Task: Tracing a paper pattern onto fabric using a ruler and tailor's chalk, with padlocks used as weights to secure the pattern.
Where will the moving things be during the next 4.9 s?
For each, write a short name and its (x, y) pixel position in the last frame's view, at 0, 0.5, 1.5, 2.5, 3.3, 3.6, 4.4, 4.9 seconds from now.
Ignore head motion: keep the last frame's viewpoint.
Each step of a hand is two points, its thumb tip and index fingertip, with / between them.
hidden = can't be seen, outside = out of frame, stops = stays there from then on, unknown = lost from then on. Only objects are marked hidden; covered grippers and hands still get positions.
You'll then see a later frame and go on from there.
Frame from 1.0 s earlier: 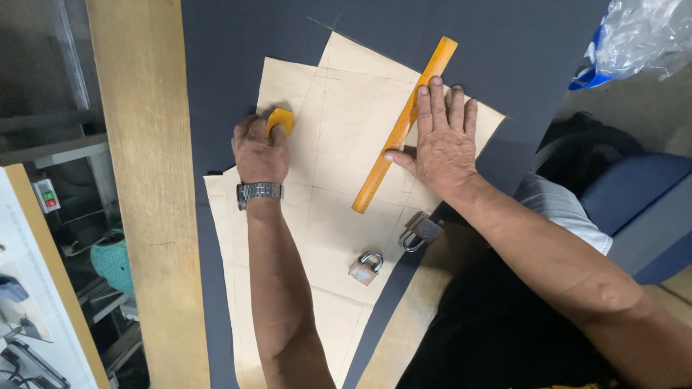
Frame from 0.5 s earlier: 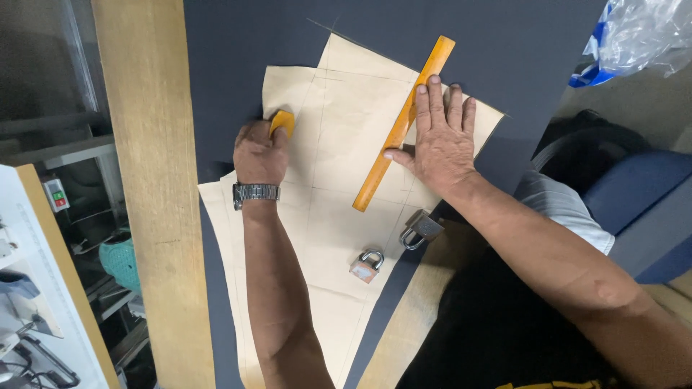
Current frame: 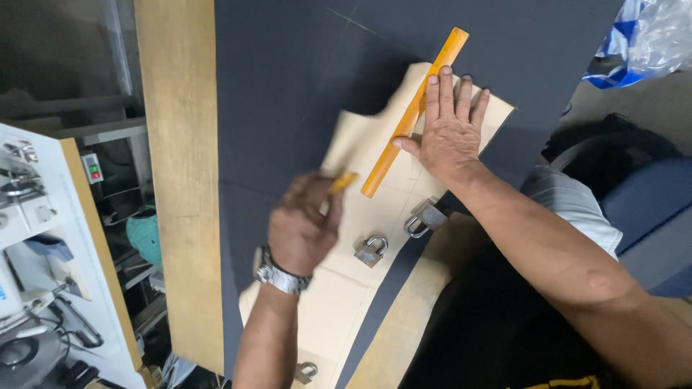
beige paper pattern: (362, 216) (406, 222) (408, 186) (325, 210) stops
yellow tailor's chalk: (343, 183) (424, 184) (444, 28) (373, 199) (397, 128) (427, 54) (437, 39) (437, 61)
orange wooden ruler: (414, 112) (447, 50) (451, 48) (410, 114) (434, 114) (443, 104) stops
left hand: (337, 190)/(340, 177) (412, 182)/(415, 185) (444, 56)/(428, 52) (369, 209)/(364, 203) (396, 143)/(392, 136) (423, 64)/(420, 58) (435, 59)/(431, 40) (432, 65)/(431, 56)
right hand: (396, 143)/(436, 77) (433, 127)/(434, 80) (424, 109)/(435, 74) (395, 146)/(430, 84) (459, 103)/(440, 72) (456, 107)/(442, 68) (456, 111)/(447, 76) (467, 110)/(452, 68)

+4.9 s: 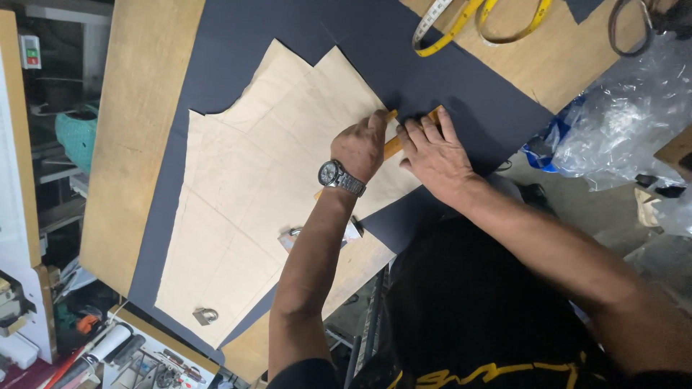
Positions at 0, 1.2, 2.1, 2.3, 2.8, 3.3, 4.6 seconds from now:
beige paper pattern: (265, 189) (265, 189) (265, 189) (265, 189) (259, 213) (226, 253) (144, 312)
yellow tailor's chalk: (390, 116) (403, 86) stops
orange wooden ruler: (391, 147) (388, 151) (411, 64) stops
pinkish metal padlock: (290, 238) (290, 238) (290, 238) (290, 238) (297, 239) (333, 260) (308, 202)
shiny silver padlock: (353, 231) hidden (332, 238) (355, 236) (347, 261) (347, 261) (211, 237)
left hand: (380, 124)/(383, 115) (382, 102)/(373, 78) (360, 236)/(348, 218) (384, 243)/(375, 220) (300, 252)/(291, 225) (343, 262)/(348, 249) (236, 233)/(243, 231)
right hand: (403, 161)/(400, 126) (411, 143)/(406, 131) (405, 143)/(406, 120) (395, 147)/(405, 123) (389, 143)/(407, 121) (311, 178)/(319, 179) outside

